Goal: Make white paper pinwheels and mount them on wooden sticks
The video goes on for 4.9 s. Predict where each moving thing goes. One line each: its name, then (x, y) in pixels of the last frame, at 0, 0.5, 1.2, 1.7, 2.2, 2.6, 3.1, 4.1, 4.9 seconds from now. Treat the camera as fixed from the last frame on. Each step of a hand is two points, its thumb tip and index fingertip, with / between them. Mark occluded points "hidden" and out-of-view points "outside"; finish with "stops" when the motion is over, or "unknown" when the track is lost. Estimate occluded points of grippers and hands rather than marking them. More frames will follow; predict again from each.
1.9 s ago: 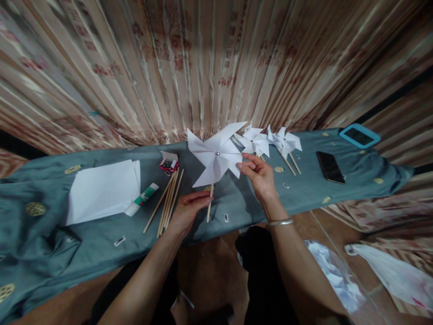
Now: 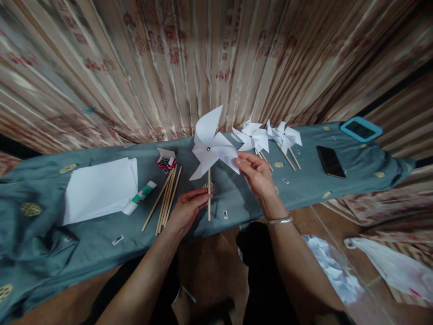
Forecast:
white paper pinwheel on a wooden stick: (208, 149) (207, 147) (205, 147) (207, 148) (207, 149) (207, 149) (209, 148) (209, 149) (231, 164)
right hand: (233, 161)/(234, 156) (237, 156)/(238, 159) (205, 176)/(212, 182) (216, 170)/(221, 176) (216, 169)/(222, 175) (214, 172)/(221, 179) (216, 171)/(224, 177) (225, 163)/(222, 159) (231, 166)/(247, 136)

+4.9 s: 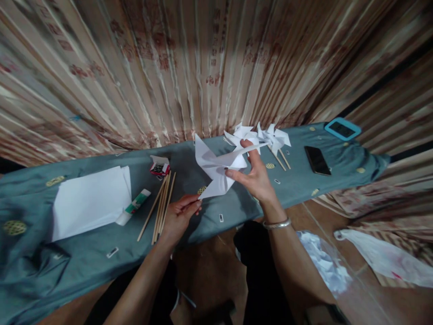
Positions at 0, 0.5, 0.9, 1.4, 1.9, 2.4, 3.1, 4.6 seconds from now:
white paper pinwheel on a wooden stick: (225, 170) (226, 180) (226, 179) (226, 177) (224, 177) (223, 176) (218, 187) (200, 215)
left hand: (205, 201)/(204, 199) (200, 206)/(202, 204) (199, 207)/(201, 206) (198, 208)/(200, 208) (198, 207)/(199, 210) (198, 208)/(199, 207) (205, 233)/(203, 227) (204, 264)/(200, 260)
right hand: (224, 172)/(239, 142) (226, 181)/(230, 173) (227, 181)/(229, 176) (227, 180)/(226, 177) (226, 178)/(225, 175) (224, 178)/(224, 174) (219, 190)/(217, 184) (211, 222)/(200, 214)

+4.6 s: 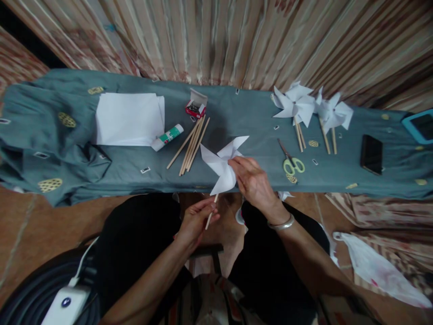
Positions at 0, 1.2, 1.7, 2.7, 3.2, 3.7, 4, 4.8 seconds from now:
left hand: (221, 204)/(216, 200) (224, 202)/(227, 199) (227, 200)/(228, 200) (227, 198)/(228, 200) (206, 200)/(212, 191) (224, 174)/(234, 165) stops
right hand: (237, 172)/(225, 163) (236, 176)/(224, 164) (235, 174)/(226, 163) (234, 176)/(224, 163) (233, 177)/(224, 163) (232, 177)/(224, 166) (231, 178)/(225, 167) (228, 179)/(222, 167)

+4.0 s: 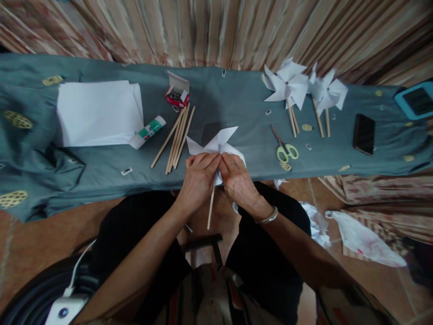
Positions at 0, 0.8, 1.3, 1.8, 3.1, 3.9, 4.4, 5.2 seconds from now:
white paper pinwheel on a wooden stick: (221, 153) (219, 153) (219, 153) (219, 153) (217, 156) (225, 137) (236, 118) (251, 107)
left hand: (214, 168)/(225, 157) (216, 170)/(224, 156) (215, 169)/(224, 156) (214, 170)/(222, 156) (211, 198)/(208, 208) (225, 189)/(222, 188) (231, 174)/(228, 168) (239, 164)/(237, 157)
right hand: (222, 171)/(216, 160) (219, 173)/(213, 160) (219, 172)/(215, 160) (218, 171)/(215, 160) (228, 169)/(218, 151) (261, 139)/(260, 124) (264, 127)/(267, 116) (283, 121)/(287, 107)

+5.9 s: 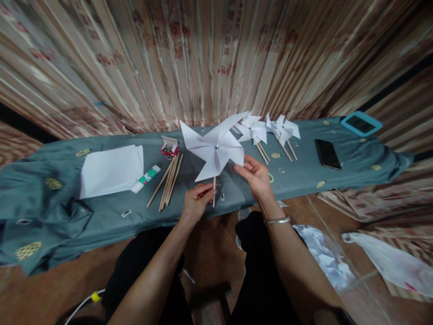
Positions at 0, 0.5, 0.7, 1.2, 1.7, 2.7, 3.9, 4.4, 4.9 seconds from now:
right hand: (234, 166)/(237, 155) (237, 163)/(236, 166) (222, 171)/(224, 173) (219, 171)/(224, 172) (227, 166)/(230, 167) (223, 169)/(228, 171) (243, 158)/(247, 151) (236, 162)/(238, 158) (226, 170)/(227, 166)

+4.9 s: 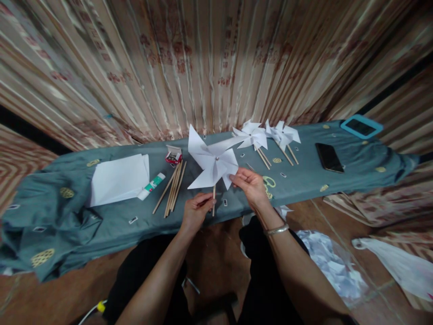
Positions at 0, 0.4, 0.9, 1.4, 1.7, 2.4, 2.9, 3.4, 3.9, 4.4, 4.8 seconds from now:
white paper pinwheel on a wooden stick: (216, 159) (222, 162) (230, 170) (232, 171) (232, 170) (229, 168) stops
left hand: (218, 200)/(216, 195) (220, 204)/(218, 199) (222, 210)/(221, 205) (223, 212)/(222, 207) (223, 212)/(222, 206) (223, 211)/(221, 205) (222, 211)/(221, 206) (220, 212)/(219, 205) (221, 211)/(220, 205) (221, 210)/(221, 205) (220, 208)/(221, 202)
right hand: (228, 176)/(229, 172) (237, 170)/(240, 159) (244, 164)/(243, 163) (245, 167)/(244, 165) (244, 164)/(244, 164) (239, 164)/(239, 166) (237, 166)/(239, 168) (234, 166)/(233, 166) (237, 168)/(235, 168) (237, 168)/(237, 169) (233, 168)/(233, 165)

